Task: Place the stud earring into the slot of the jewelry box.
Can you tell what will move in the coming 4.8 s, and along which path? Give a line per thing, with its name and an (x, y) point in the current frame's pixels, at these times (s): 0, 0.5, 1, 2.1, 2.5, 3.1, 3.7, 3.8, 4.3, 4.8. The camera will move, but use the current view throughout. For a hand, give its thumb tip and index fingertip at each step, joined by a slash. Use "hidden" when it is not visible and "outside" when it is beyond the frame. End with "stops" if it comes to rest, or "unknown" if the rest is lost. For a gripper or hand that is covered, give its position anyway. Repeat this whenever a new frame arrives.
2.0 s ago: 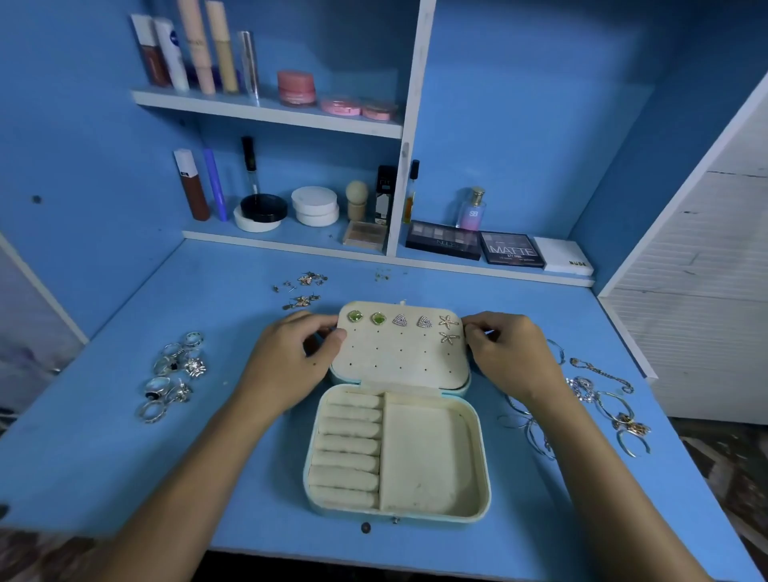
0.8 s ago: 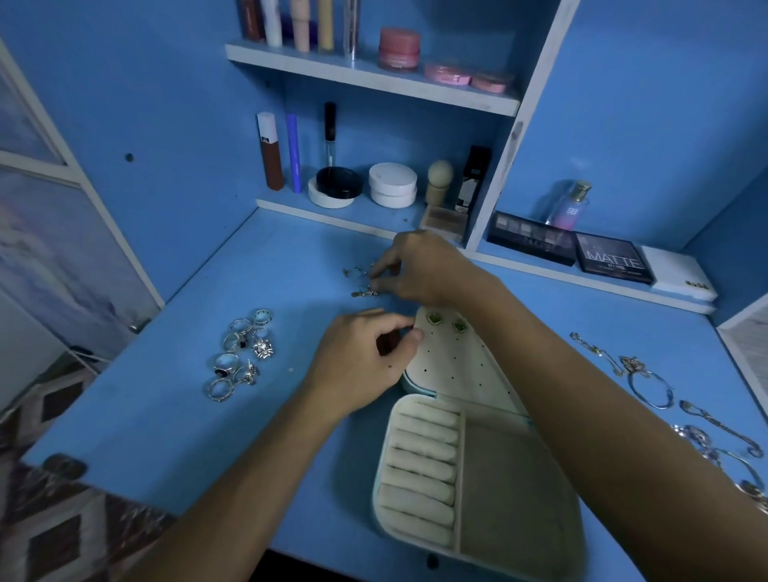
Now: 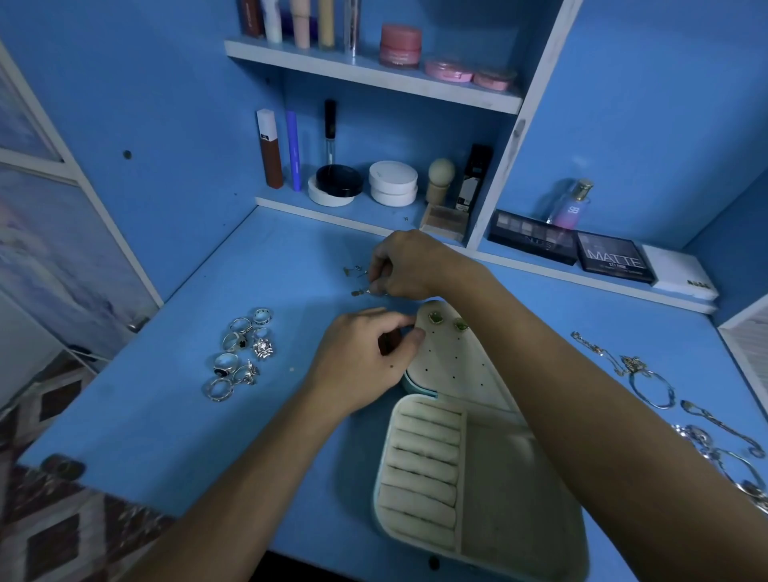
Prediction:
cream perforated earring panel of the jewelry box: (461, 361) (467, 360) (481, 359) (479, 357) (480, 355) (488, 352) stops
gold ornate stud earring: (368, 290) (370, 268) (439, 252) (546, 351) (536, 364) (527, 368) (525, 366) (525, 365) (522, 360) (518, 358)
left hand: (418, 329)/(420, 329) (419, 330)/(421, 327) (417, 328)/(420, 318) (414, 332)/(423, 323) (415, 330)/(423, 321) (419, 327)/(428, 308) (426, 328)/(427, 305) (425, 329)/(426, 304) (425, 328)/(431, 304) (426, 330)/(436, 310)
right hand: (370, 287)/(372, 282) (372, 266)/(377, 265) (446, 258)/(445, 250) (552, 351)/(551, 343) (537, 367)/(539, 364) (533, 372)/(530, 370) (528, 361)/(557, 361) (526, 358)/(557, 359) (525, 352)/(547, 354) (522, 345)/(573, 296)

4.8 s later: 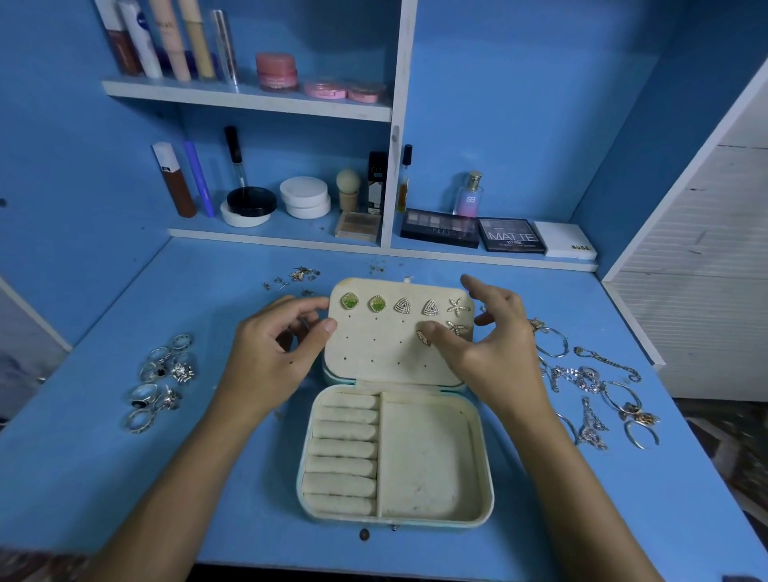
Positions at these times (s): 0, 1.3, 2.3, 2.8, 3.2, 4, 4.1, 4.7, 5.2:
cream perforated earring panel of the jewelry box: (398, 332) (400, 334) (401, 334) (401, 335) (402, 334) (402, 333) (402, 334) (404, 348) (400, 389)
gold ornate stud earring: (424, 335) (424, 335) (424, 334) (424, 334) (425, 334) (425, 335) (425, 335) (430, 354) hidden
tiny earring back: hidden hidden hidden hidden hidden (358, 248) (358, 247) (380, 242) (407, 262)
left hand: (332, 324)/(339, 304) (373, 268)/(381, 264) (384, 266)/(390, 266) (382, 261)/(383, 265) (370, 247)/(376, 247) (355, 243)/(358, 243) (351, 243)/(357, 242) (374, 237)/(377, 235) (401, 260)/(403, 261)
right hand: (423, 322)/(462, 272) (424, 320)/(449, 290) (424, 318)/(449, 290) (424, 319)/(448, 290) (424, 320)/(449, 290) (425, 320)/(452, 286) (424, 320)/(453, 286) (433, 347)/(465, 316) (442, 387)/(463, 380)

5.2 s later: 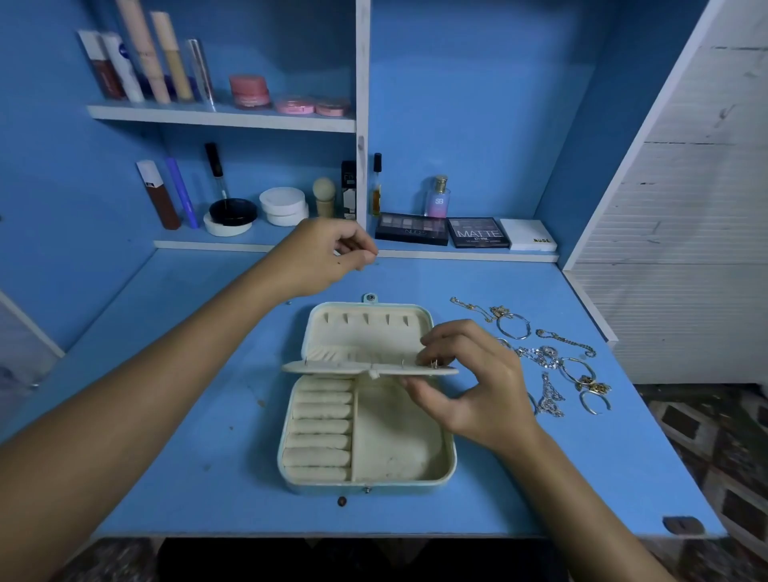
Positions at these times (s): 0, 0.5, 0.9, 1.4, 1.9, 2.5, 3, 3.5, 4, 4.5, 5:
cream perforated earring panel of the jewelry box: (370, 368) (370, 384) stops
tiny earring back: (376, 257) (404, 323) (403, 355) (406, 372) (405, 373) (407, 373) (405, 378) stops
left hand: (370, 255)/(372, 256) (395, 323)/(400, 323) (398, 353)/(405, 351) (404, 369)/(412, 368) (403, 371)/(409, 372) (404, 370)/(411, 370) (405, 375)/(410, 375) (401, 371)/(403, 373) (402, 372)/(407, 375) (395, 377)/(404, 378) (394, 378)/(403, 380)
right hand: (407, 364)/(427, 357) (412, 387)/(415, 380) stops

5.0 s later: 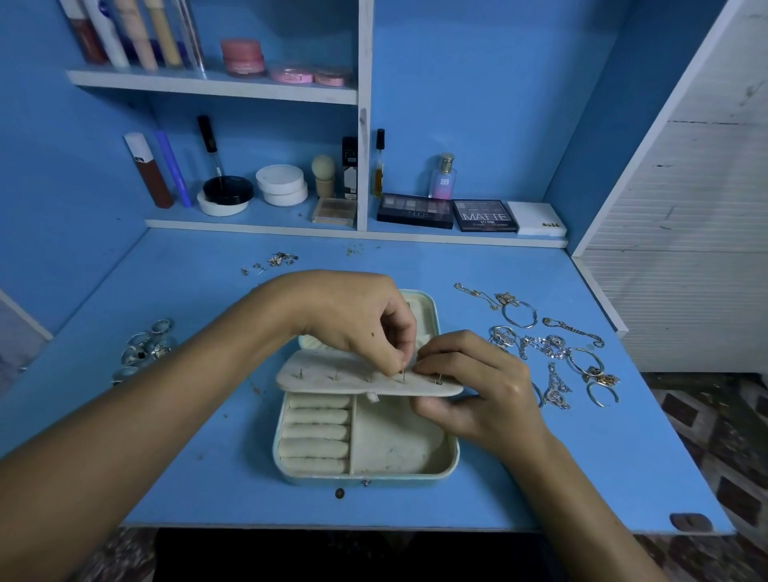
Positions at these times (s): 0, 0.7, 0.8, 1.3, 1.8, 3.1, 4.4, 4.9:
cream perforated earring panel of the jewelry box: (367, 373) (373, 326) (372, 317) (371, 309) (371, 316) (355, 318) (370, 318) (371, 318)
gold ornate stud earring: hidden (401, 332) (402, 323) (397, 311) stops
gold ornate stud earring: (277, 259) (277, 259) (277, 259) (277, 259) (277, 259) (266, 257) (292, 221) (347, 230)
left hand: (395, 368)/(405, 370) (350, 253)/(358, 273) (323, 246)/(341, 264) (310, 284)/(319, 282) (312, 297)/(316, 295) stops
right hand: (412, 372)/(421, 365) (403, 326)/(414, 317) (401, 315)/(413, 311) (435, 276)/(422, 273) (432, 265)/(415, 274) (269, 259)/(262, 251) (304, 219)/(292, 223) (363, 238)/(351, 234)

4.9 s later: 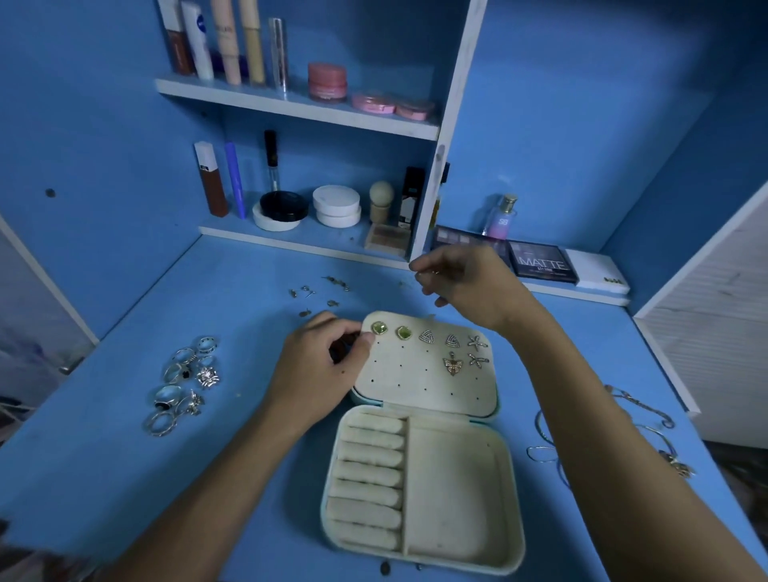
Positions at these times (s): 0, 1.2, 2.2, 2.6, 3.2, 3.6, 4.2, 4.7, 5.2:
gold ornate stud earring: (414, 270) (468, 346) (440, 367) (440, 367) (436, 360) (438, 358) stops
left hand: (367, 334)/(367, 335) (366, 334)/(369, 334) (367, 330)/(370, 328) (367, 330)/(369, 328) (368, 329)/(370, 327) (368, 331)/(371, 327) (376, 267)/(381, 269) (386, 276)/(388, 271) (394, 274)/(397, 276)
right hand: (425, 278)/(414, 273) (468, 346)/(463, 338) (439, 362)/(454, 362) (440, 359)/(454, 349) (433, 345)/(481, 281) (429, 342)/(456, 311) stops

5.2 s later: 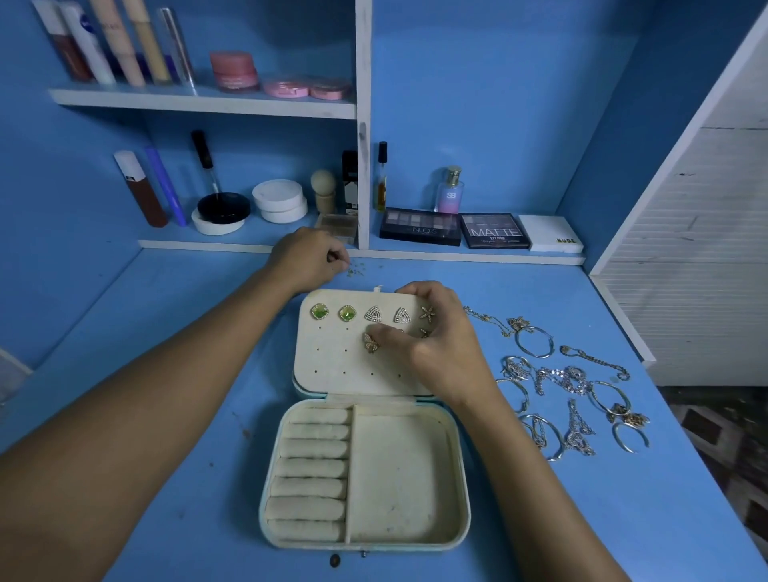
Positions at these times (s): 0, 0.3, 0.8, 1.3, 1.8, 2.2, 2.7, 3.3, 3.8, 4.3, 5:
cream perforated earring panel of the jewelry box: (368, 342) (369, 342) (368, 348) (357, 397) (364, 425) stops
tiny earring back: hidden hidden (330, 256) (348, 280) (371, 360) (371, 393) (373, 403) (376, 410) (375, 415) (374, 413) (370, 429)
left hand: (343, 263)/(347, 264) (341, 262)/(343, 266) (329, 252)/(328, 257) (341, 271)/(341, 275) (366, 358)/(365, 362) (364, 391)/(367, 395) (366, 401)/(373, 405) (372, 403)/(377, 408) (373, 407)/(378, 412) (376, 407)/(379, 413) (369, 426)/(374, 429)
right hand: (369, 325)/(398, 294) (368, 326)/(398, 294) (371, 336)/(403, 299) (376, 394)/(413, 387) (385, 418)/(410, 424) (382, 418)/(390, 415) (385, 426)/(391, 420) (386, 432)/(407, 414) (383, 433)/(406, 415) stops

